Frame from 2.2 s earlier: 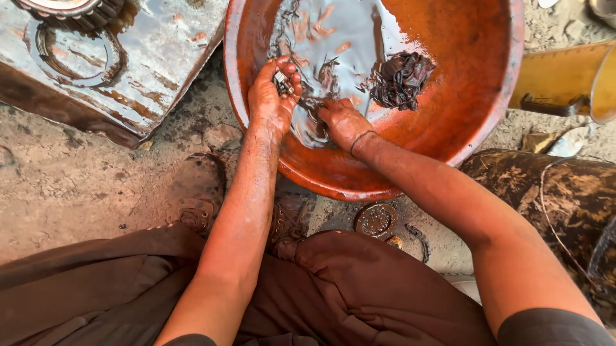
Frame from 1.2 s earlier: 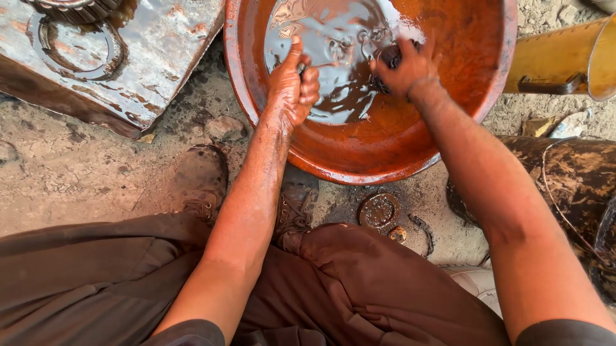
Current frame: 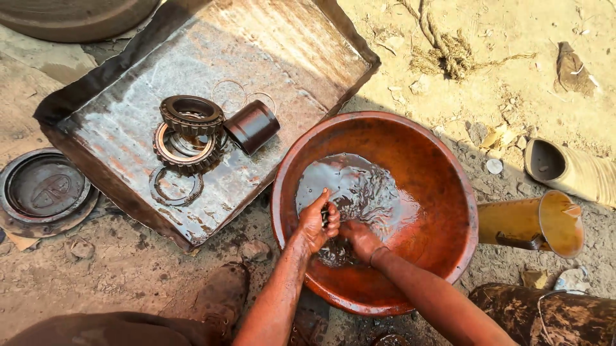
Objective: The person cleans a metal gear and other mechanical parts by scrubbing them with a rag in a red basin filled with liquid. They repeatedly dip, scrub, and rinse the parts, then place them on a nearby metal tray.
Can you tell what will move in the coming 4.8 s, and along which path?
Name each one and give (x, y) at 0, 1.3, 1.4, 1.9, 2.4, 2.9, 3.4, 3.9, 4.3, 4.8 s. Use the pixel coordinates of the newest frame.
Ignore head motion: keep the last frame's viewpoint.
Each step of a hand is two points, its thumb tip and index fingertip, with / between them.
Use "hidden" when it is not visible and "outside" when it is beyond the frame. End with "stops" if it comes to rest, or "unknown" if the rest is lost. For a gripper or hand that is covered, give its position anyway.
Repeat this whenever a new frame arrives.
dark oily rag: (345, 242) (411, 180) (408, 185) (408, 186) (405, 195) (400, 202) (378, 198) (362, 181) (351, 202) (384, 197)
handful of dark metal bolts: (325, 217) (351, 202) (348, 201) (351, 196) (343, 199) (345, 200) (330, 200) (327, 191) (318, 192) (324, 196)
left hand: (325, 190)/(330, 209) (360, 178)/(360, 189) (359, 172)/(355, 194) (364, 175)/(361, 191) (345, 170)/(343, 198) (351, 163)/(352, 187) (328, 172)/(336, 188) (322, 169)/(340, 166) (313, 170)/(328, 170) (324, 172)/(330, 186)
right hand: (347, 245)/(336, 228) (397, 168)/(403, 151) (398, 165)/(395, 158) (396, 165)/(395, 158) (396, 171)/(394, 170) (389, 180)/(389, 181) (371, 198)/(376, 184) (344, 210)/(340, 187) (346, 225)/(339, 200) (407, 177)/(391, 181)

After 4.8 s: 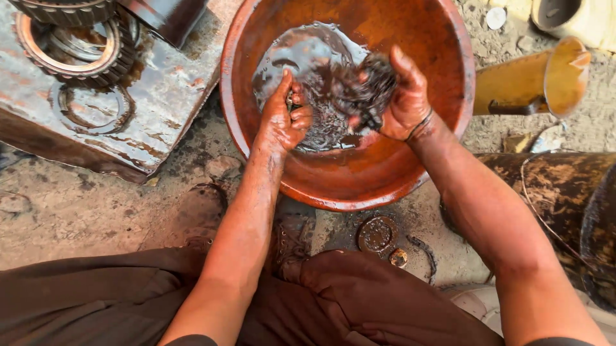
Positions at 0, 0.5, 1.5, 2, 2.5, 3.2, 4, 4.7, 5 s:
dark oily rag: (366, 91) (347, 67) (381, 56) (422, 60) (445, 68) (397, 72) (360, 88) stops
handful of dark metal bolts: (291, 101) (317, 98) hidden hidden hidden (162, 74) (139, 76) stops
left hand: (284, 68)/(296, 86) (311, 67)/(331, 66) (321, 66)/(332, 88) (336, 31)/(327, 49) (312, 39)/(302, 38) (128, 33)/(138, 36) (203, 76)/(166, 67) (209, 79)/(183, 70) (221, 81)/(192, 66)
right hand: (395, 56)/(373, 65) (355, 23)/(348, 24) (390, 36)/(390, 48) (377, 65)/(385, 74) (399, 69)/(407, 82) (375, 38)/(379, 52) (271, 65)/(288, 20) (307, 141)/(296, 136) (325, 161)/(322, 161)

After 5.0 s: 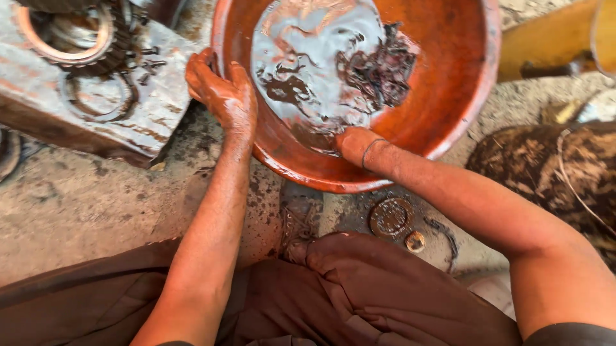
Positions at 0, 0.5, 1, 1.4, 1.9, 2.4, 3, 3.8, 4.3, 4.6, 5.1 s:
dark oily rag: (382, 69) (382, 69) (382, 69) (382, 69) (382, 69) (382, 69) (385, 75) (375, 78) (370, 51) (391, 42) (388, 100)
handful of small metal parts: hidden (374, 181) (366, 141) (348, 103) (298, 97) (307, 78) (308, 79) (314, 79) (335, 79) (341, 68) hidden
left hand: (235, 66)/(205, 51) (266, 65)/(238, 45) (290, 62)/(290, 56) (336, 79)/(351, 82) (297, 80)/(303, 78) (302, 72)/(307, 65) (303, 54)/(313, 65) (313, 59)/(322, 62) (341, 51)/(350, 47) (341, 44)/(357, 43) (330, 77)/(337, 66)
right hand: (345, 147)/(342, 146) (372, 200)/(360, 186) (369, 145)/(361, 141) (362, 103)/(355, 93) (382, 22)/(383, 26) (349, 33)/(345, 33) (363, 69)/(377, 34) (382, 63)/(369, 56) (355, 9)/(346, 21) (369, 29)/(372, 31) (391, 115)/(392, 86)

